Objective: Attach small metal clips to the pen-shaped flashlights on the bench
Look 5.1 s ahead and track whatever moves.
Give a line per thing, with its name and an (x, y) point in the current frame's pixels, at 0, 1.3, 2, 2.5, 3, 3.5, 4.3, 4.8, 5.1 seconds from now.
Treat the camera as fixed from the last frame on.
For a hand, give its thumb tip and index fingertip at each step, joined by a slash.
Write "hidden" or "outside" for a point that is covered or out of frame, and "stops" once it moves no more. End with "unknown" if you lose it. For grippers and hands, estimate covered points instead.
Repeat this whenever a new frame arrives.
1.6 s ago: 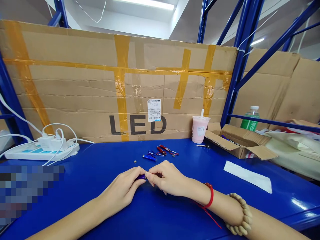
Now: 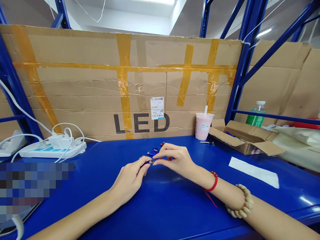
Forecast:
blue pen-shaped flashlight: (149, 162) (147, 167) (145, 161) (147, 163) (147, 164) (147, 165) (148, 171) stops
left hand: (148, 163)/(153, 164) (149, 169)/(156, 162) (145, 162)/(149, 160) (147, 163)/(151, 163) (148, 166)/(151, 165) (149, 166)/(152, 167) (148, 172)/(152, 174) (149, 174)/(152, 176) (151, 172)/(154, 174)
right hand: (154, 163)/(154, 159) (148, 168)/(154, 171) (151, 162)/(152, 158) (151, 166)/(151, 161) (152, 168)/(152, 163) (152, 168)/(153, 164) (151, 171)/(153, 170) (151, 173)/(156, 173) (155, 170)/(156, 175)

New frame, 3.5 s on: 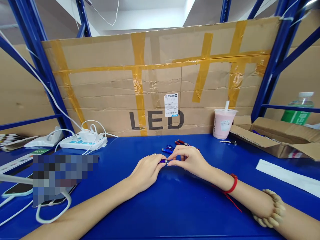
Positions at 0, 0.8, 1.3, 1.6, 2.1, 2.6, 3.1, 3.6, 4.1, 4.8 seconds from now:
blue pen-shaped flashlight: (163, 161) (164, 166) (165, 168) (165, 166) (166, 165) (167, 172) (165, 168) (166, 165) (166, 162) (150, 152)
left hand: (164, 162)/(167, 162) (164, 167)/(167, 169) (165, 169)/(167, 172) (167, 168)/(170, 170) (167, 166)/(170, 167) (167, 172)/(170, 173) (165, 167)/(169, 171) (164, 166)/(170, 164) (165, 164)/(173, 160) (157, 154)/(156, 150)
right hand: (167, 164)/(168, 160) (167, 166)/(169, 166) (167, 168)/(172, 169) (171, 166)/(171, 170) (172, 164)/(173, 169) (171, 170)/(173, 176) (171, 166)/(173, 174) (169, 163)/(172, 176) (169, 160)/(171, 171) (180, 150)/(176, 146)

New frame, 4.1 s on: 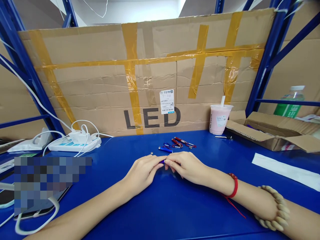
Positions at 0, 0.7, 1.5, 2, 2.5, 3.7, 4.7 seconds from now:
blue pen-shaped flashlight: (162, 162) (145, 152) (148, 157) (148, 157) (148, 157) (151, 159) (151, 158)
small metal pen clip: hidden hidden hidden (175, 148) (165, 157) (160, 162) (163, 153)
left hand: (162, 164)/(170, 159) (153, 153)/(152, 149) (155, 158)/(149, 160) (155, 159)/(150, 161) (160, 155)/(151, 161) (160, 157)/(154, 163) (159, 154)/(156, 162)
right hand: (166, 160)/(168, 171) (177, 148)/(173, 145) (175, 154)/(175, 153) (180, 153)/(178, 153) (170, 155)/(166, 156) (162, 167)/(163, 163) (166, 155)/(161, 154)

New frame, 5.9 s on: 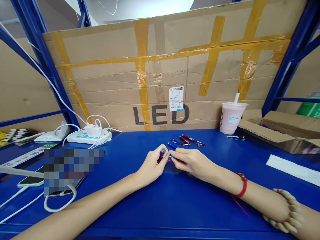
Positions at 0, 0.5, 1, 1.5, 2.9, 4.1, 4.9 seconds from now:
blue pen-shaped flashlight: (162, 155) (163, 152) (166, 153) (165, 152) (198, 135) hidden hidden
small metal pen clip: (170, 159) (172, 145) (169, 148) (169, 147) hidden hidden hidden
left hand: (170, 153)/(163, 160) (168, 150)/(167, 155) (171, 155)/(169, 159) (170, 153)/(167, 157) (165, 155)/(162, 147) (171, 164)/(177, 157) (172, 161)/(173, 156)
right hand: (173, 158)/(174, 163) (178, 147)/(171, 143) (175, 151)/(168, 145) (175, 150)/(166, 143) (202, 134)/(202, 136) (182, 152)/(175, 148) (183, 149)/(180, 147)

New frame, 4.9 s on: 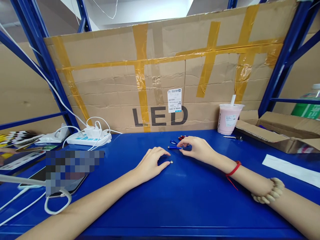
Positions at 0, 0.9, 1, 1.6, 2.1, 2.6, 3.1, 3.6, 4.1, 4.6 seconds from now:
blue pen-shaped flashlight: (175, 148) (160, 150) (158, 150) (161, 149) (159, 153) (161, 155) (162, 151) (163, 155) (170, 150) (168, 152)
small round silver button cell: (171, 162) (171, 162) (171, 162) (169, 159) (170, 161) (166, 150) (169, 148) hidden hidden hidden
left hand: (170, 162)/(171, 157) (166, 151)/(169, 150) (164, 149)/(167, 147) (164, 149)/(164, 151) (164, 151)/(162, 155) (167, 155)/(166, 158) (166, 150)/(166, 156) (168, 154)/(167, 161) outside/(133, 214) unknown
right hand: (181, 149)/(178, 148) (170, 156)/(164, 145) (171, 162)/(168, 153) (171, 161)/(169, 161) (171, 161)/(171, 161) (171, 152)/(166, 151) (172, 149)/(170, 150) (169, 150)/(167, 150) (172, 146)/(171, 146) (170, 148)/(170, 147)

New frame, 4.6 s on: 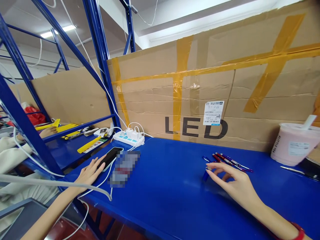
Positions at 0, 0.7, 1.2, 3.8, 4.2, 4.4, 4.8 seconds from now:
blue pen-shaped flashlight: (206, 175) (205, 175) (205, 176) (211, 172) (212, 172) (211, 175) (210, 174)
right hand: (209, 172)/(206, 168) (208, 173)/(207, 167) (208, 172)/(207, 166) (205, 177)/(204, 167) (205, 175)/(202, 170) (205, 176)/(202, 173) (204, 176)/(202, 176)

